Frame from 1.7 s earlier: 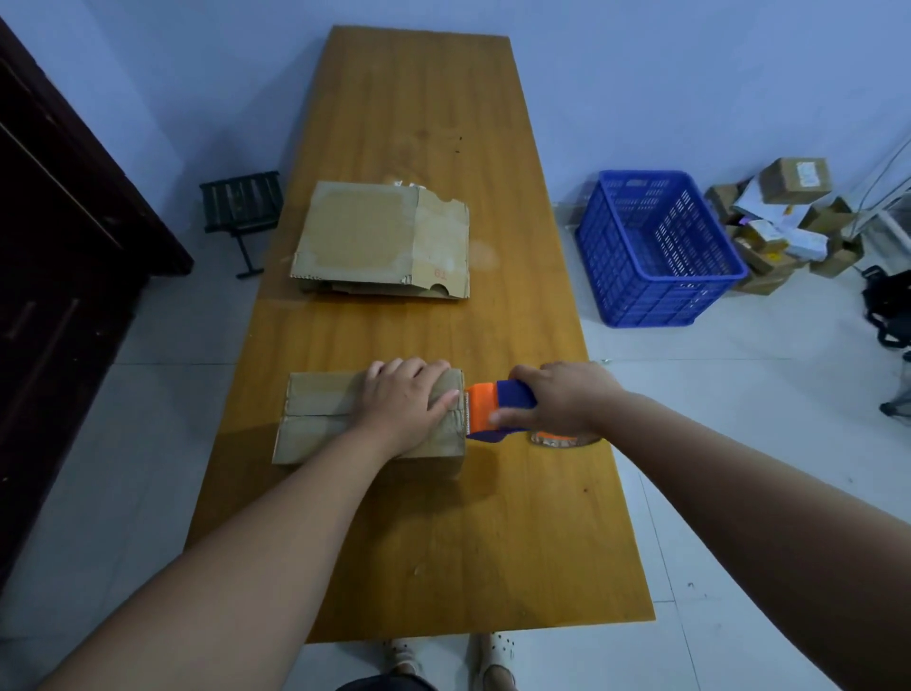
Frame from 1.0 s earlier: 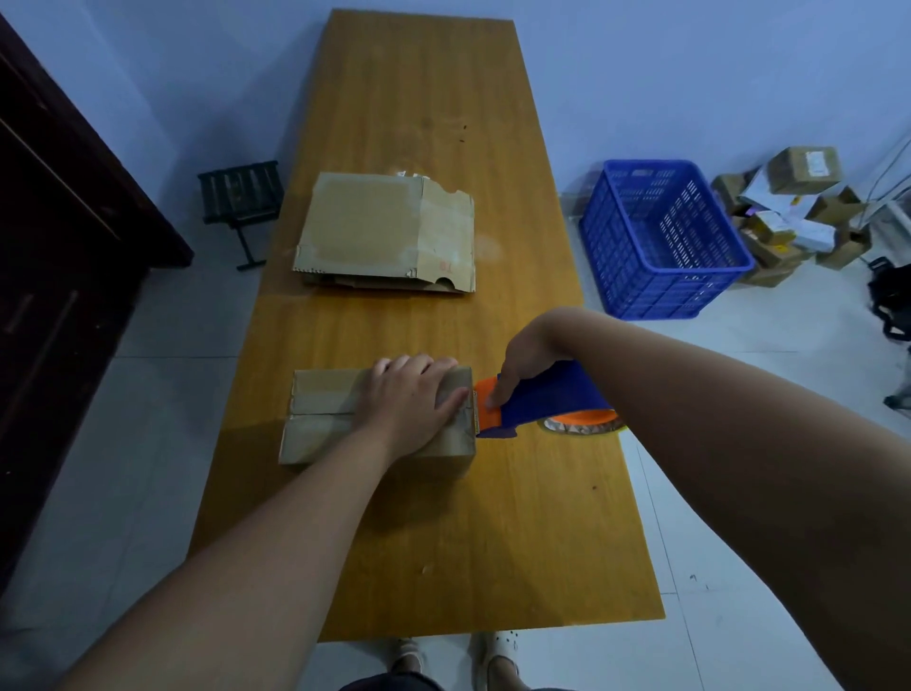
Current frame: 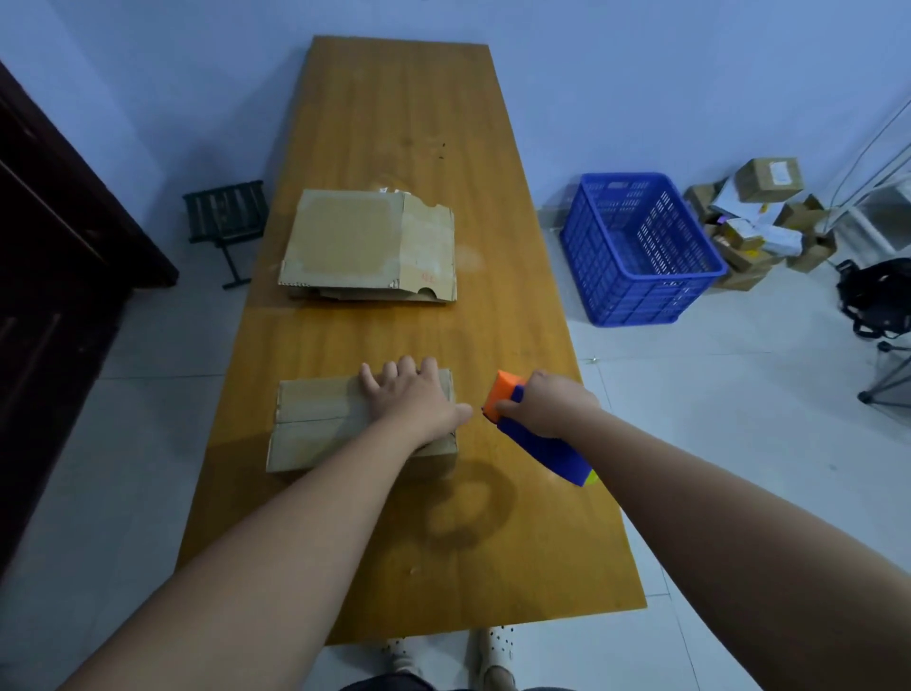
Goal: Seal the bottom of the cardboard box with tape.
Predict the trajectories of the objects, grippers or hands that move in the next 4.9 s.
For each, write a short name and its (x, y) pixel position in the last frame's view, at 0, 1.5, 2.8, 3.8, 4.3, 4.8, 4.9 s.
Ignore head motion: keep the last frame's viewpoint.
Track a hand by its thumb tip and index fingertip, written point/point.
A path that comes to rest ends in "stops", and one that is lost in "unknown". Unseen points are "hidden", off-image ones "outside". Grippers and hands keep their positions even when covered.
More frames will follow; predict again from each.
small closed cardboard box: (362, 422) (404, 390) (423, 384) stops
blue and orange tape dispenser: (539, 432) (453, 404) (459, 396) (460, 407) (489, 391) (478, 389) (477, 388)
left hand: (467, 403)/(431, 365) (400, 416)/(385, 373) (379, 389)/(383, 386) (386, 395)/(393, 392) (391, 409)/(389, 403) (368, 426)/(377, 422) (371, 432)/(378, 426)
right hand: (493, 402)/(538, 393) (424, 340)/(433, 373) (438, 418)/(437, 364) (468, 454)/(470, 394) (483, 411)/(494, 371) (482, 402)/(487, 357) (479, 404)/(485, 360)

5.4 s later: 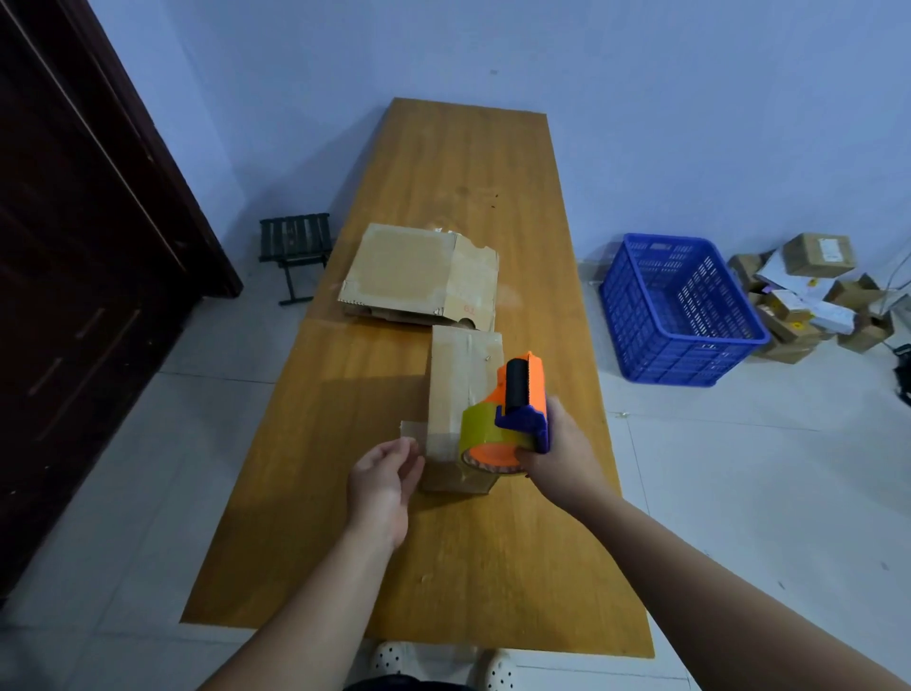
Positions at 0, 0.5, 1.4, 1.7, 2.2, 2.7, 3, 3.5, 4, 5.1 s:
blue and orange tape dispenser: (508, 417) (503, 424) (504, 431) (501, 430) (502, 430) (505, 427) (513, 433) (502, 439) (529, 434) (559, 451)
left hand: (407, 446)/(410, 442) (398, 456)/(411, 454) (410, 451)/(414, 457) (413, 451)/(418, 465) (426, 500)/(427, 500) (437, 478)/(410, 435) (470, 477)/(429, 403) (472, 466)/(431, 416) (443, 481)/(431, 414) (503, 484)/(471, 411)
right hand: (507, 447)/(516, 406) (505, 453)/(512, 407) (505, 458)/(512, 417) (505, 458)/(511, 418) (503, 456)/(512, 421) (505, 453)/(511, 431) (503, 462)/(511, 448) (492, 463)/(506, 424) (541, 446)/(545, 413) (566, 461)/(567, 423)

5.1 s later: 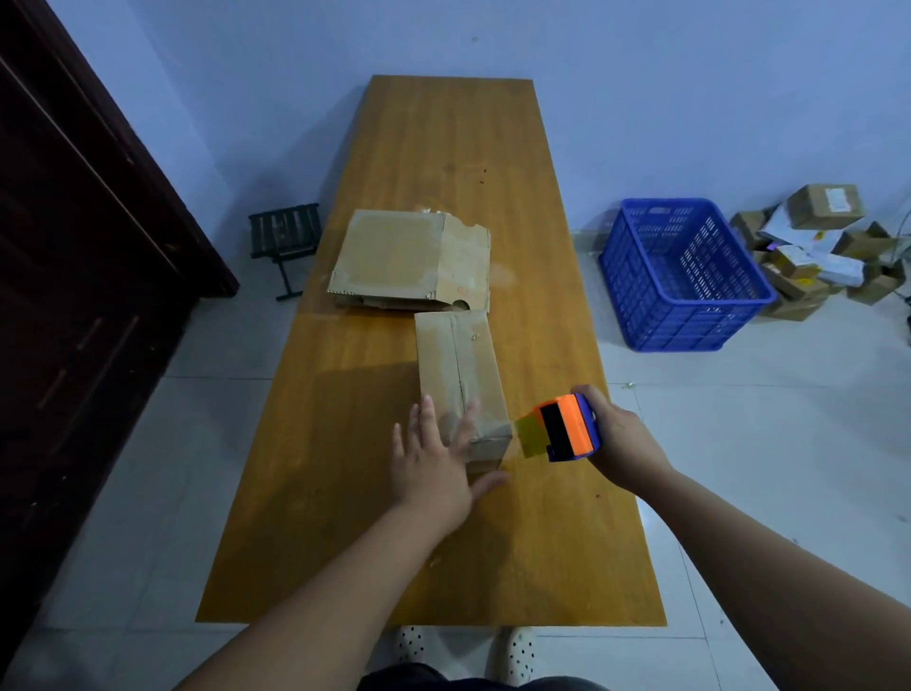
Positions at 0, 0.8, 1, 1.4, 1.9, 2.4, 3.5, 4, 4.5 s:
small closed cardboard box: (461, 385) (439, 388) (427, 390) (432, 391) (433, 389) (430, 388) (426, 385) stops
blue and orange tape dispenser: (559, 429) (541, 427) (522, 427) (527, 433) (535, 449) (544, 443) (539, 432) (587, 475) (554, 424)
left hand: (504, 467)/(467, 396) (484, 416)/(495, 398) (464, 418)/(478, 403) (475, 428)/(481, 393) (473, 422)/(478, 385) (482, 435)/(477, 387) (475, 419)/(480, 389) stops
right hand: (567, 439)/(567, 400) (540, 445)/(553, 406) (526, 444)/(536, 408) (537, 446)/(536, 413) (557, 459)/(550, 419) (501, 436)/(526, 423) (498, 446)/(514, 425) (549, 450)/(561, 434) (525, 434)/(522, 373)

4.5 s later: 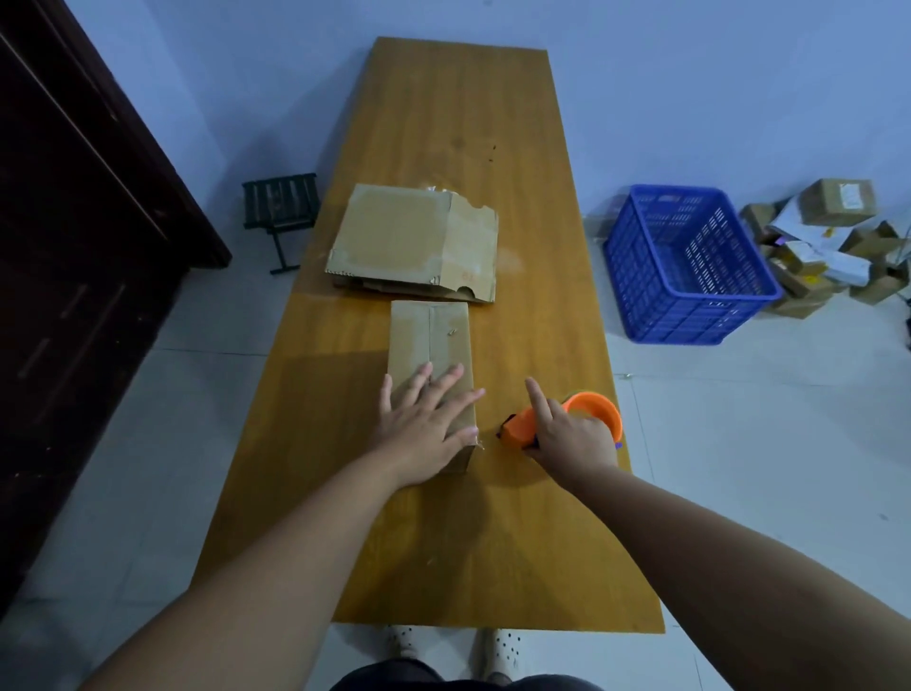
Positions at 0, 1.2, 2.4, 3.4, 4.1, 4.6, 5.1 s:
blue and orange tape dispenser: (565, 429) (561, 420) (561, 409) stops
left hand: (479, 421)/(484, 383) (478, 420)/(483, 382) (477, 420)/(484, 381) (476, 419)/(483, 381) (459, 403)/(472, 362) (398, 381)/(397, 357) (385, 415)/(377, 406)
right hand: (529, 433)/(530, 370) (522, 449)/(517, 399) (506, 415)/(500, 390) (489, 417)/(473, 383) (488, 398)/(481, 397) (465, 417)/(472, 402) (466, 418)/(476, 397)

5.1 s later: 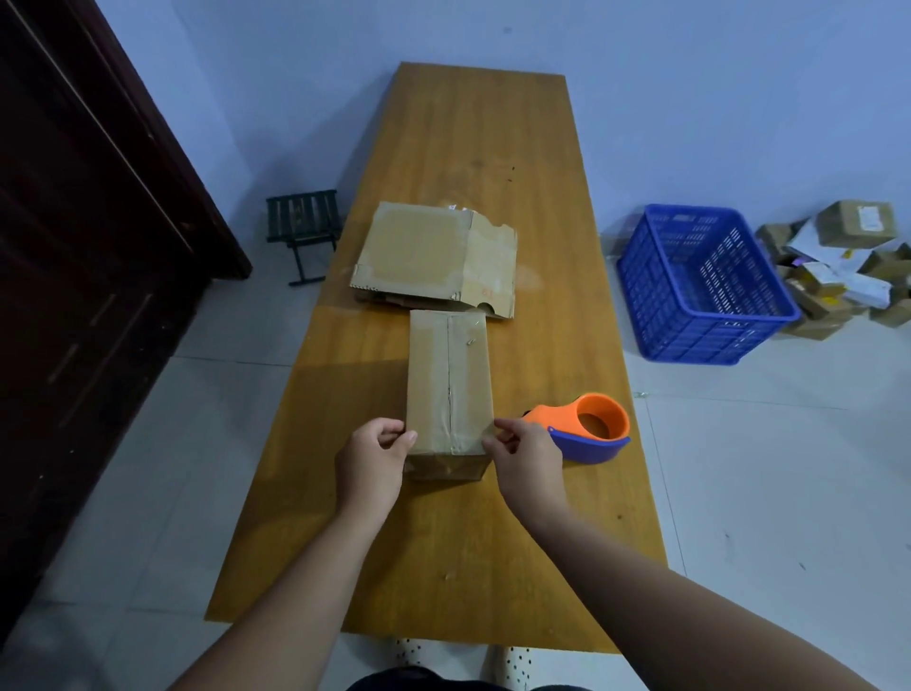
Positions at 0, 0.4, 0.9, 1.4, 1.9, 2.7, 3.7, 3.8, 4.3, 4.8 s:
small closed cardboard box: (448, 393) (455, 392) (459, 395) (443, 399) (442, 398) (444, 396) (444, 393) (444, 394) (449, 394) (471, 408)
left hand: (409, 427)/(401, 418) (402, 424)/(402, 407) (414, 438)/(424, 404) (406, 447)/(410, 415) (413, 457)/(411, 415) (408, 458)/(411, 419) (425, 470)/(431, 424) (431, 466)/(432, 426) (419, 467)/(430, 419) (459, 449)/(453, 437)
right hand: (488, 431)/(498, 411) (488, 431)/(488, 388) (498, 459)/(475, 401) (479, 449)/(460, 403) (475, 468)/(467, 415) (472, 460)/(468, 411) (463, 460)/(464, 411) (461, 457)/(465, 405) (575, 448)/(567, 390) (551, 447)/(540, 397)

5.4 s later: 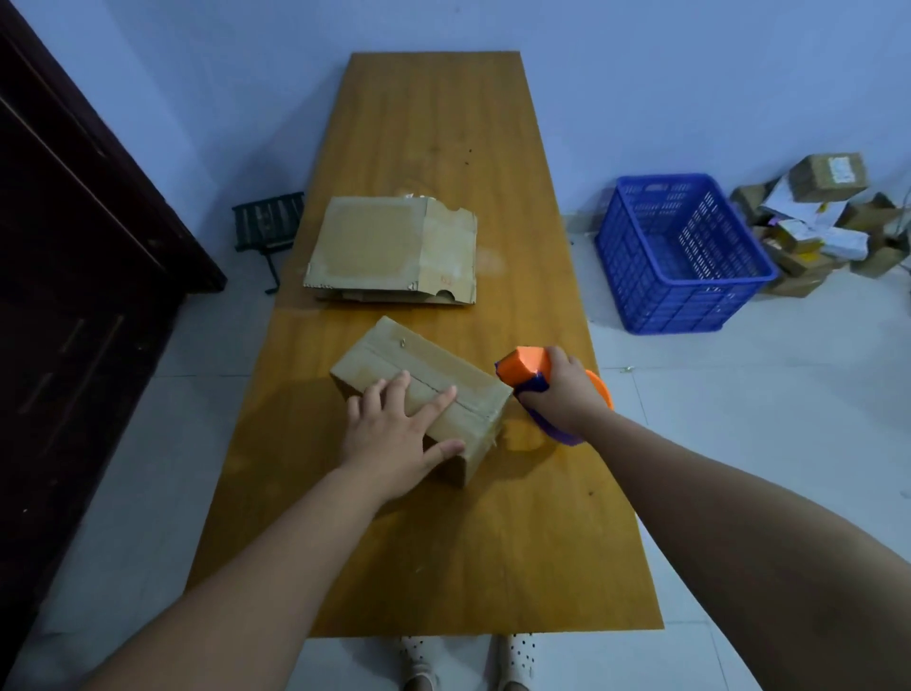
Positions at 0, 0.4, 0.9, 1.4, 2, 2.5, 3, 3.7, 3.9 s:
small closed cardboard box: (421, 398) (417, 417) (391, 417) (409, 416) (377, 442) stops
blue and orange tape dispenser: (552, 393) (540, 329) (489, 361) (463, 398) (442, 403) (441, 404) (440, 409) (462, 423) (464, 413)
left hand: (460, 436)/(450, 379) (481, 425)/(463, 380) (448, 404)/(431, 351) (420, 375)/(381, 348) (384, 353)/(397, 347) (382, 358)/(383, 354) (395, 387)/(390, 386) (380, 427)/(381, 420) (384, 429)/(382, 424)
right hand: (517, 390)/(540, 351) (510, 311)/(531, 285) (472, 319)/(465, 321) (443, 355)/(439, 363) (415, 370)/(415, 365) (421, 370)/(433, 341) (431, 448)/(461, 335) (459, 448)/(500, 372) (465, 444)/(492, 385)

